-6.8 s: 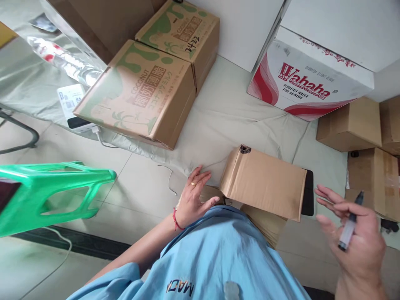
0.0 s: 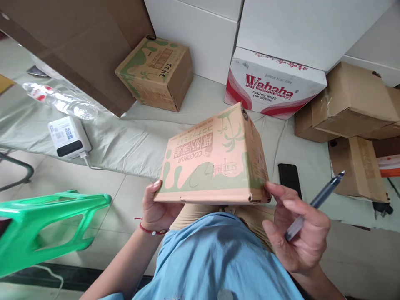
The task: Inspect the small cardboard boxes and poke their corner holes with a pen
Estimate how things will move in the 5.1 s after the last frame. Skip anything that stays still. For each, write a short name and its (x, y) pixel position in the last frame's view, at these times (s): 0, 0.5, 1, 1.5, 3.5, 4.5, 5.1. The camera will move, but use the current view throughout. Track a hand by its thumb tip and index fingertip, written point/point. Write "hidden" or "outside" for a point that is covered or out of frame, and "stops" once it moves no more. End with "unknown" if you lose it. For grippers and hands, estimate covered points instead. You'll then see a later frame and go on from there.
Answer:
pen with black tip and clear barrel: (314, 206) (317, 175) (302, 194) hidden (314, 208) (387, 134) (283, 88)
green-printed coconut cardboard box: (212, 160) (222, 162) (241, 164) (238, 163) (230, 162) (249, 149) (250, 156)
left hand: (162, 177)/(179, 168) (167, 184)/(176, 167) (196, 207)/(190, 178) (174, 183)/(192, 168) (188, 172)/(180, 158) (272, 217)/(261, 174) (263, 200)/(258, 181)
right hand: (261, 222)/(286, 207) (302, 193)/(294, 179) (280, 193)/(289, 181) unknown

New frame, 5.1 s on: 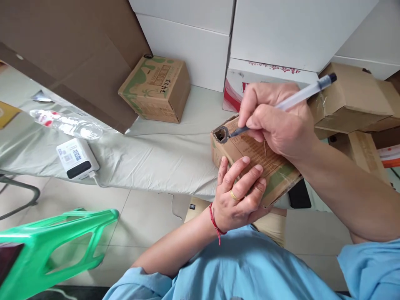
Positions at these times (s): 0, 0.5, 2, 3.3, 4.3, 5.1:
pen with black tip and clear barrel: (284, 104) (273, 107) (277, 111) (255, 160) (259, 166) (259, 166)
green-printed coconut cardboard box: (256, 163) (255, 164) (256, 163) (206, 162) (360, 194) (350, 167)
left hand: (274, 204)/(267, 186) (274, 202)/(267, 187) (271, 201)/(268, 188) (194, 205)/(182, 179) (328, 188)/(342, 201) (339, 190)/(329, 192)
right hand: (237, 114)/(251, 126) (231, 116)/(251, 126) (229, 115)/(243, 127) (262, 170)/(260, 150) (372, 243)/outside (343, 198)/(363, 187)

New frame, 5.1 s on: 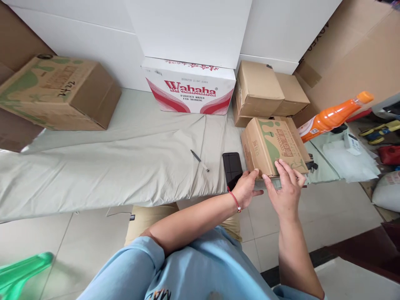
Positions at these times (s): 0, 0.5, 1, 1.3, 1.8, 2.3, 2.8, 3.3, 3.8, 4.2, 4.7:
green-printed coconut cardboard box: (275, 148) (265, 145) stops
green-printed coconut cardboard box marked 2422: (61, 92) (61, 92) (59, 93) (51, 94) (82, 94) (110, 94) (124, 153) (153, 164) (156, 169) (150, 174) (144, 169)
left hand: (261, 168)/(259, 172) (121, 156)/(119, 163) outside/(11, 113) (23, 133)/(43, 136) (15, 123)/(58, 131) (48, 110)/(81, 111) (98, 202)/(94, 189) (109, 225)/(94, 202) (113, 230)/(101, 210) (49, 203)/(90, 202) outside/(58, 181)
right hand: (263, 175)/(273, 162) (271, 183)/(273, 178) (255, 185)/(252, 183) (232, 174)/(230, 173) (191, 149)/(187, 149) (137, 104)/(145, 104) (167, 172)/(172, 155) (190, 184)/(197, 171) (194, 186)/(199, 174) (205, 172)/(199, 176) (202, 166)/(203, 171)

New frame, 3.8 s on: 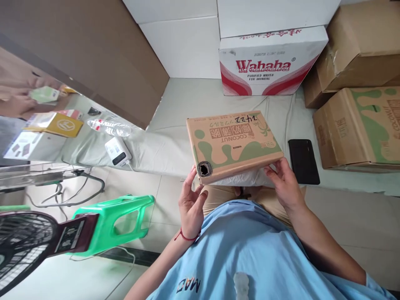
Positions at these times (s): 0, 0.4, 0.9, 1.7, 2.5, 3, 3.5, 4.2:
green-printed coconut cardboard box marked 2422: (234, 146) (229, 150) (230, 144) (229, 157) (223, 130) (222, 141) (181, 128) (213, 116)
left hand: (205, 189)/(196, 173) (169, 162)/(185, 166) (151, 160)/(184, 145) (184, 162)/(185, 137) (170, 156)/(173, 138) (183, 158)/(182, 151) (200, 181)/(196, 165) unknown
right hand: (264, 168)/(267, 157) (279, 155)/(266, 159) (274, 149)/(270, 155) (274, 158)/(271, 150) (270, 160)/(271, 140) (254, 169)/(233, 147) (191, 174)/(172, 153) (217, 144)/(197, 118)

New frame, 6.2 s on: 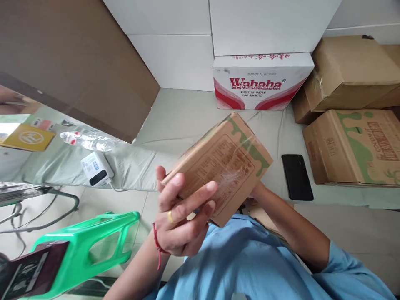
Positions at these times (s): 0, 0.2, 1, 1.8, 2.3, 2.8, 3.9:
pen with black tip and clear barrel: hidden hidden (304, 145) (290, 181) (280, 177) (288, 175) (282, 186)
green-printed coconut cardboard box marked 2422: (219, 169) (227, 171) (220, 166) (222, 152) stops
left hand: (198, 213)/(217, 217) (214, 225)/(220, 231) (217, 209)/(218, 198) (241, 191)/(247, 175) (241, 190)/(246, 175) (240, 190)/(248, 175) (241, 190)/(244, 171)

